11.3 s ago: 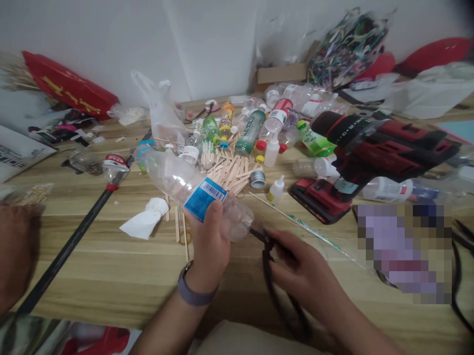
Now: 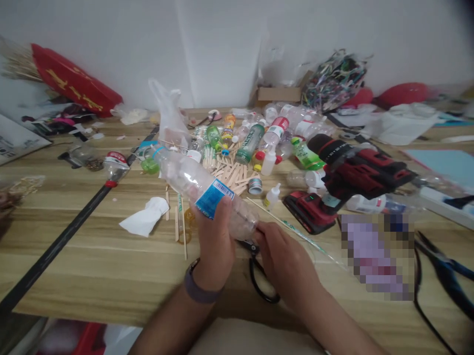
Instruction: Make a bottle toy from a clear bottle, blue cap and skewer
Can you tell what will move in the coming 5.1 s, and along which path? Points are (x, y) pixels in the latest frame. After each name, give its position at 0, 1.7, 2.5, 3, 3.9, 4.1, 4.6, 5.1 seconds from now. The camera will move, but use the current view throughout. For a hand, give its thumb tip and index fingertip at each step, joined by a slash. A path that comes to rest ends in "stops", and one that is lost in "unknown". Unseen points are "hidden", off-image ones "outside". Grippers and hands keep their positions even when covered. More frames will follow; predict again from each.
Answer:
clear bottle with blue label: (207, 194) (212, 184) hidden hidden (223, 205) stops
red and black cordless drill: (347, 177) (347, 177) (347, 177) (347, 177) (347, 177) (347, 177) (351, 172) (413, 172)
metal drill bit: (252, 226) (247, 228) (248, 235) (263, 237) (281, 230) (281, 232) (273, 238) (255, 205)
left hand: (228, 192)/(210, 188) (222, 179)/(221, 180) unknown
right hand: (259, 231)/(250, 231) (249, 234)/(245, 257) (254, 240)/(249, 252) (267, 242)/(258, 244) (273, 232)/(266, 226) (273, 237)/(264, 230) (322, 191)/(331, 194) (374, 193)/(384, 196)

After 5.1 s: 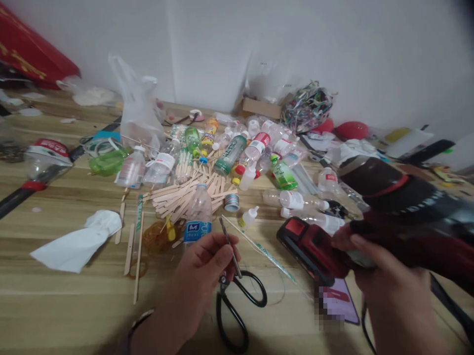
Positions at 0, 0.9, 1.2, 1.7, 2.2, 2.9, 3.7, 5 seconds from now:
red and black cordless drill: (389, 227) (377, 322) (372, 319) (380, 324) (388, 325) (389, 325) (390, 324) (380, 313)
metal drill bit: (230, 247) (262, 220) (257, 216) (263, 217) (264, 221) (268, 245) (272, 258) (291, 269)
left hand: (241, 247)/(237, 247) (270, 216)/(263, 214) (262, 215)/(259, 213) (267, 212)/(267, 214) (268, 217)/(263, 227) (233, 242)/(244, 255) (239, 250)/(239, 260) (237, 259)/(247, 280)
right hand: (348, 237)/(355, 240) (353, 323)/(308, 300) (412, 329)/(299, 274) (410, 325)/(298, 270) (400, 327)/(301, 267) unknown

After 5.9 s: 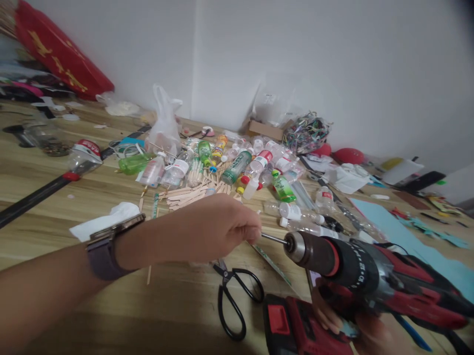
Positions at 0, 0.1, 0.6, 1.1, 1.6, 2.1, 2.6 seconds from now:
metal drill bit: (271, 238) (277, 240) (281, 243) (276, 236) (285, 243) (287, 246) (269, 240)
left hand: (252, 229)/(246, 251) (249, 229)/(246, 246) (255, 237)/(260, 237) (256, 232)/(242, 252) (261, 238)/(260, 243) (262, 241)/(263, 247) (250, 237)/(245, 250)
right hand: (360, 305)/(335, 323) (362, 306)/(329, 320) (360, 316)/(329, 321) (371, 324)/(337, 325) (369, 315)/(327, 314) (369, 308)/(322, 305) unknown

